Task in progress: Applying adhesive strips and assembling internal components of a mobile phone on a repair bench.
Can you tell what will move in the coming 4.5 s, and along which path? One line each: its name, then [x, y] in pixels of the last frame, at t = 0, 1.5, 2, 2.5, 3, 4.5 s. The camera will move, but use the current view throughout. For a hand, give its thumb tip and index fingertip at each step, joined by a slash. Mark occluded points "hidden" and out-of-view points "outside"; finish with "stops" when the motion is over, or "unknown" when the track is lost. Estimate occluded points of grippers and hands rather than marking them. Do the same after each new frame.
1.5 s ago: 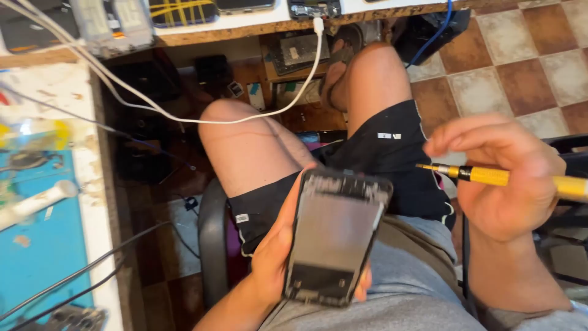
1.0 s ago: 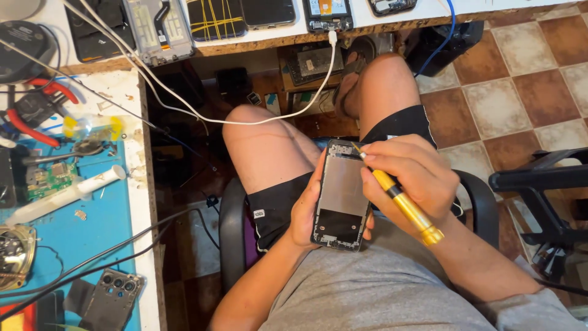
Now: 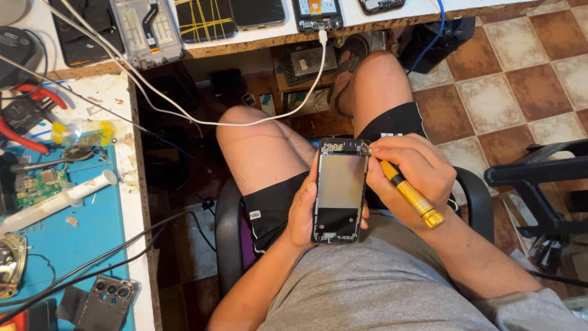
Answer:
black phone chassis: [340, 191] [336, 184] [329, 187] [348, 253] [309, 180] [314, 189]
gold precision screwdriver: [406, 188] [384, 235] [475, 139] hidden hidden outside
left hand: [315, 186]/[320, 148] [310, 183]/[311, 147] [297, 185]/[309, 141] [295, 273]/[314, 226] [292, 169]/[306, 141] [309, 214]/[311, 153]
right hand: [370, 152]/[373, 155] [359, 217]/[363, 219] [444, 129]/[431, 150] unknown

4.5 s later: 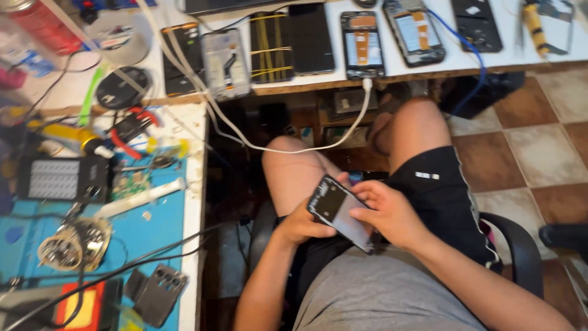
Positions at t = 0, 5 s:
black phone chassis: [344, 214] [317, 218]
left hand: [337, 236]/[344, 181] [306, 225]/[279, 183]
right hand: [348, 215]/[351, 190] [462, 125]/[453, 126]

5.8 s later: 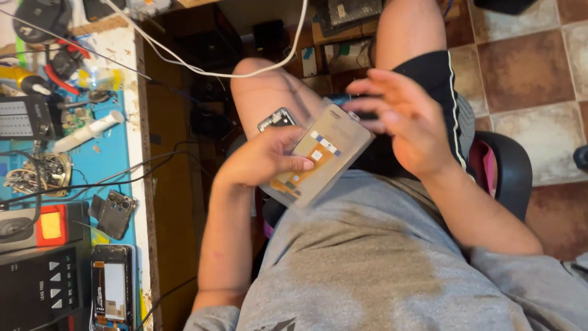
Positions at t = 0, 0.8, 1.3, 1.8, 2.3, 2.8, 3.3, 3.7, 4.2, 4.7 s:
replacement screen with orange flex cable: [319, 156] [332, 135] [360, 121] [337, 176] [339, 174] [328, 169] [287, 149] [300, 149] [306, 135] [307, 139]
clear plastic sleeve: [316, 158] [257, 156] outside [333, 64] [345, 71] outside hidden hidden hidden hidden
left hand: [314, 163]/[319, 148] [216, 122]/[223, 94] [54, 138]/outside [322, 191]/[296, 97] [326, 185]/[334, 121] [321, 183]/[300, 113] [295, 161]/[278, 113] [306, 155]/[288, 118] [307, 163]/[296, 129] [308, 161]/[297, 129]
right hand: [376, 120]/[364, 85] [361, 134]/[357, 109] [383, 117]/[388, 92] [352, 152]/[355, 121] [384, 111]/[362, 109] outside [349, 7]/outside [298, 150]/[298, 153] [297, 154]/[303, 154] [308, 147]/[308, 152]

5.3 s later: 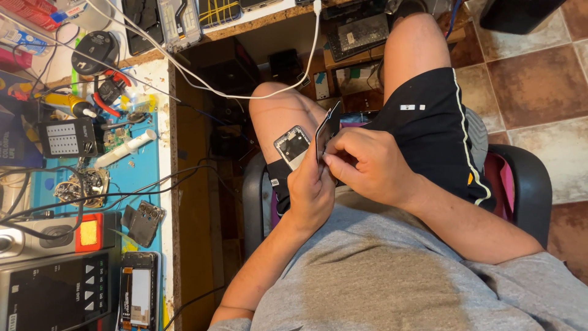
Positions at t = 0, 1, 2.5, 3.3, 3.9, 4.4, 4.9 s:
black phone chassis: [294, 150] [294, 150] [294, 150] [305, 159] [300, 162] [300, 174] [293, 172]
replacement screen with orange flex cable: [327, 136] [328, 143] [276, 126] [315, 123] [319, 126] [314, 138] [337, 105]
left hand: [326, 160]/[320, 130] [330, 164]/[322, 136] [280, 131]/[261, 98] [292, 145]/[272, 144] [296, 153]/[282, 148] [303, 200]/[305, 149] [293, 183]/[298, 145]
right hand: [326, 154]/[328, 154] [339, 145]/[345, 155] [330, 153]/[324, 117] [309, 143]/[309, 138] [310, 147]/[312, 144] [307, 159]/[309, 155] [329, 130]/[320, 116]

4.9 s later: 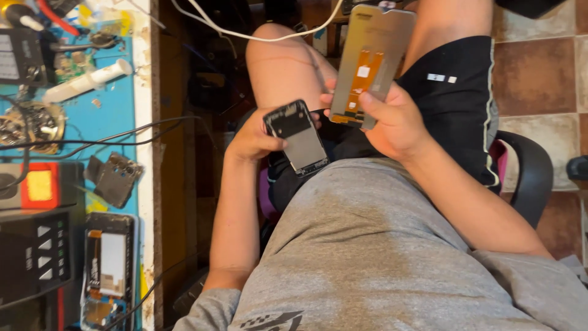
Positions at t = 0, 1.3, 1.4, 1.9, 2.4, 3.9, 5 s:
black phone chassis: [297, 139] [296, 110] [296, 110] [297, 111] [293, 110] [330, 133] [319, 133]
replacement screen with orange flex cable: [369, 66] [398, 86] [396, 88] [381, 99] [376, 103] [420, 74] [347, 126]
left hand: [297, 152]/[308, 109] [298, 145]/[281, 80] [296, 145]/[281, 79] [303, 148]/[282, 83] [298, 147]/[276, 80] [359, 166]/[320, 105] [354, 163]/[320, 136]
right hand: [354, 97]/[345, 78] [408, 122]/[412, 71] [403, 121]/[407, 72] [390, 130]/[390, 82] [390, 129]/[387, 87] [393, 117]/[393, 74] [348, 173]/[348, 99]

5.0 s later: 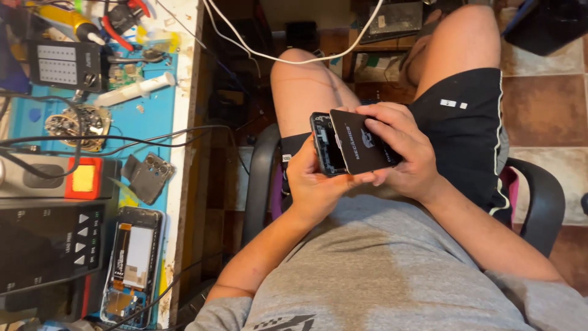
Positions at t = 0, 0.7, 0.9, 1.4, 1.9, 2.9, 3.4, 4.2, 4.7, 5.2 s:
black phone chassis: [338, 147] [347, 143] [336, 132] [326, 117] [355, 116] [353, 116] [353, 119] [354, 118] [349, 110] [374, 113]
replacement screen with orange flex cable: [366, 141] [347, 139] [336, 128] [326, 114] [337, 118] [354, 124] [354, 124] [357, 125] [352, 118] [380, 116]
left hand: [371, 174]/[340, 149] [362, 163]/[337, 130] [339, 137]/[317, 112] [341, 123]/[319, 120] [346, 124]/[325, 95] [350, 115]/[347, 100] [349, 116]/[347, 99] [350, 115]/[344, 97] [344, 111]/[336, 94] [329, 112]/[352, 107]
right hand: [365, 183]/[368, 117] [367, 183]/[350, 126] [376, 186]/[358, 122] [348, 158]/[347, 137] [365, 148]/[363, 116] [365, 145]/[366, 124] [363, 155]/[365, 128] [363, 154]/[365, 123] [368, 145]/[370, 125] [400, 83]/[413, 54]

